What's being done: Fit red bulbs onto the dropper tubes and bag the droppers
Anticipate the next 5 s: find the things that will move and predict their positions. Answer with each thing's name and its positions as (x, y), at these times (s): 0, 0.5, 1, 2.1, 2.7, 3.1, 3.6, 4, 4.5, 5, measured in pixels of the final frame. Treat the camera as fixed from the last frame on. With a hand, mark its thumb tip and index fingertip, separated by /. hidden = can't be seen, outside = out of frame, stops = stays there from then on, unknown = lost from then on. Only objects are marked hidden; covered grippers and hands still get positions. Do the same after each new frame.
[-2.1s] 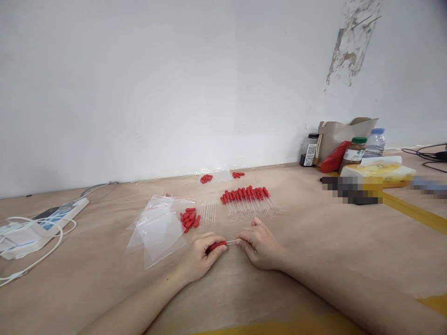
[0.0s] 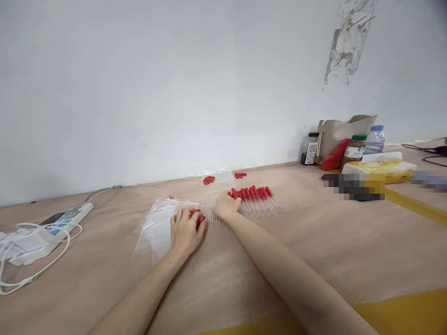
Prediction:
red rubber bulb: hidden hidden (202, 215) (233, 243) (232, 248) (229, 239) (237, 196) hidden hidden hidden
clear dropper tube: hidden hidden (254, 215) (243, 241) (242, 245) (239, 238) (245, 204) hidden hidden hidden
left hand: (204, 219)/(202, 218) (203, 219)/(202, 218) (205, 216)/(206, 216) (236, 244)/(240, 246) (238, 249)/(240, 252) (232, 242)/(235, 242) (226, 243)/(220, 251) (225, 246)/(218, 252) (209, 214)/(203, 217) (210, 217)/(207, 221)
right hand: (218, 208)/(221, 203) (227, 203)/(228, 200) (260, 219)/(256, 217) (250, 240)/(241, 239) (247, 244)/(246, 249) (245, 239)/(245, 243) (247, 205)/(251, 213) (235, 203)/(238, 207) (223, 206)/(226, 209) (226, 206)/(227, 206)

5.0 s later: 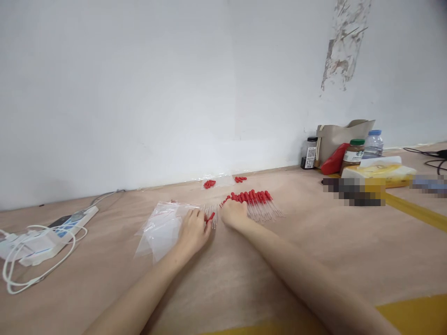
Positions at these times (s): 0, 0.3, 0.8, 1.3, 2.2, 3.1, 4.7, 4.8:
red rubber bulb: (211, 217) (224, 245) (225, 236) (230, 245) (228, 246) hidden hidden hidden
clear dropper tube: hidden (249, 216) (239, 235) (240, 242) (238, 245) hidden hidden hidden
red rubber bulb: hidden hidden hidden hidden hidden hidden (198, 223) (208, 230)
left hand: (209, 221)/(207, 224) (225, 246)/(227, 241) (226, 238)/(229, 240) (231, 245)/(236, 247) (232, 248)/(235, 248) (224, 247)/(224, 247) (198, 225)/(197, 228) (207, 232)/(207, 233)
right hand: (226, 209)/(226, 210) (255, 216)/(247, 211) (250, 237)/(247, 240) (249, 239)/(246, 242) (245, 242)/(249, 252) (226, 209)/(230, 213) (216, 209)/(218, 209) (219, 208)/(221, 209)

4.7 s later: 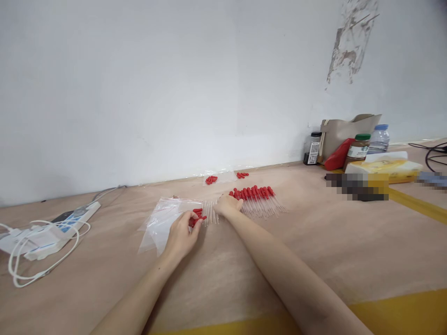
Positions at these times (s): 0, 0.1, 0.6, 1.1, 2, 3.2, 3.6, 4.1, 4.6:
red rubber bulb: (201, 219) (211, 225) (221, 234) (225, 234) (229, 248) hidden hidden hidden hidden
clear dropper tube: hidden hidden (244, 223) (238, 234) (240, 245) hidden hidden hidden hidden
left hand: (202, 221)/(200, 224) (210, 227)/(210, 228) (225, 234)/(227, 237) (228, 236)/(229, 237) (237, 248)/(240, 250) (202, 225)/(196, 224) (200, 224)/(198, 226) (198, 221)/(199, 219) (193, 220)/(193, 221)
right hand: (219, 205)/(221, 205) (221, 203)/(224, 204) (253, 228)/(247, 228) (248, 238)/(243, 238) (247, 243)/(248, 250) (230, 201)/(235, 206) (220, 206)/(223, 208) (224, 205)/(228, 204) (222, 210)/(224, 212)

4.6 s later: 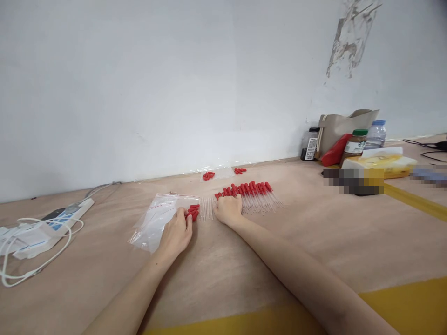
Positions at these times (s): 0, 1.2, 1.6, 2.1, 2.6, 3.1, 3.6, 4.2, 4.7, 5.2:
red rubber bulb: (187, 214) (229, 231) (234, 242) (231, 244) (237, 218) (266, 181) (267, 183) (267, 183) hidden hidden
clear dropper tube: hidden (241, 230) (242, 238) (241, 241) (249, 222) (271, 192) (273, 193) hidden hidden hidden
red rubber bulb: hidden (184, 214) (184, 214) (184, 214) (184, 214) (184, 214) (184, 214) (184, 214) (176, 213) (178, 204)
left hand: (190, 216)/(189, 218) (232, 234)/(234, 235) (235, 241)/(239, 246) (236, 245)/(238, 250) (227, 237)/(229, 222) (228, 240)/(231, 240) (228, 240)/(230, 239) (208, 220)/(207, 224) (184, 210)/(180, 216) (182, 207)/(180, 210)
right hand: (219, 207)/(221, 208) (252, 231)/(248, 233) (251, 235)/(244, 237) (249, 239)/(251, 247) (257, 222)/(255, 227) (270, 188)/(271, 192) (270, 188)/(273, 193) (241, 208)/(242, 211) (211, 206)/(213, 207) (215, 201)/(217, 202)

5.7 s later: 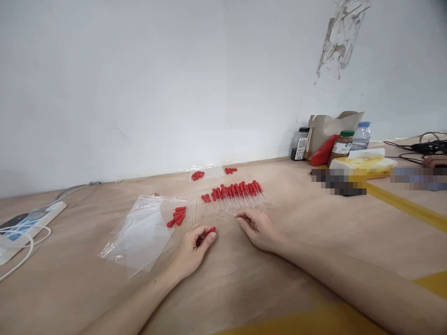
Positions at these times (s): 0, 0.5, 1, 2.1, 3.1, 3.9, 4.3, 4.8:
red rubber bulb: (210, 231) (212, 231) (212, 234) (212, 237) (214, 247) hidden hidden hidden
clear dropper tube: (233, 215) (225, 229) (224, 233) (224, 233) (225, 243) hidden hidden hidden
left hand: (215, 234)/(216, 238) (216, 234)/(219, 233) (216, 236)/(221, 239) (216, 239)/(219, 243) (220, 246)/(222, 250) (174, 219)/(173, 217) (174, 220)/(175, 217) (163, 220)/(168, 213)
right hand: (240, 220)/(235, 220) (234, 231)/(230, 233) (233, 235)/(229, 237) (232, 234)/(229, 237) (230, 240)/(233, 248) (214, 202)/(218, 208) (212, 200)/(217, 203) (192, 210)/(196, 206)

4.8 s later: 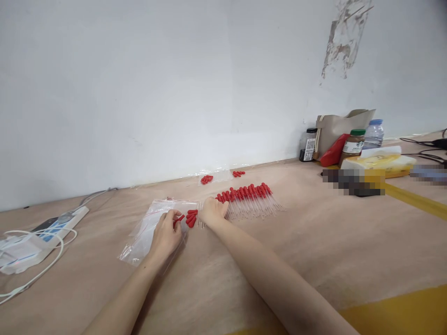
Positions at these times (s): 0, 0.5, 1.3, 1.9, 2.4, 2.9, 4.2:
red rubber bulb: (180, 219) (191, 221) (223, 234) (225, 242) (225, 245) (229, 223) hidden
clear dropper tube: hidden hidden (235, 232) (237, 240) (237, 242) (241, 231) hidden
left hand: (177, 222)/(181, 215) (193, 224)/(198, 216) (225, 236)/(229, 240) (228, 244)/(231, 246) (232, 247)/(234, 251) (213, 231)/(215, 218) (194, 223)/(193, 223)
right hand: (204, 212)/(206, 208) (210, 205)/(212, 201) (245, 235)/(237, 233) (244, 239)/(236, 240) (243, 242)/(243, 248) (248, 234)/(246, 240) (209, 210)/(211, 203)

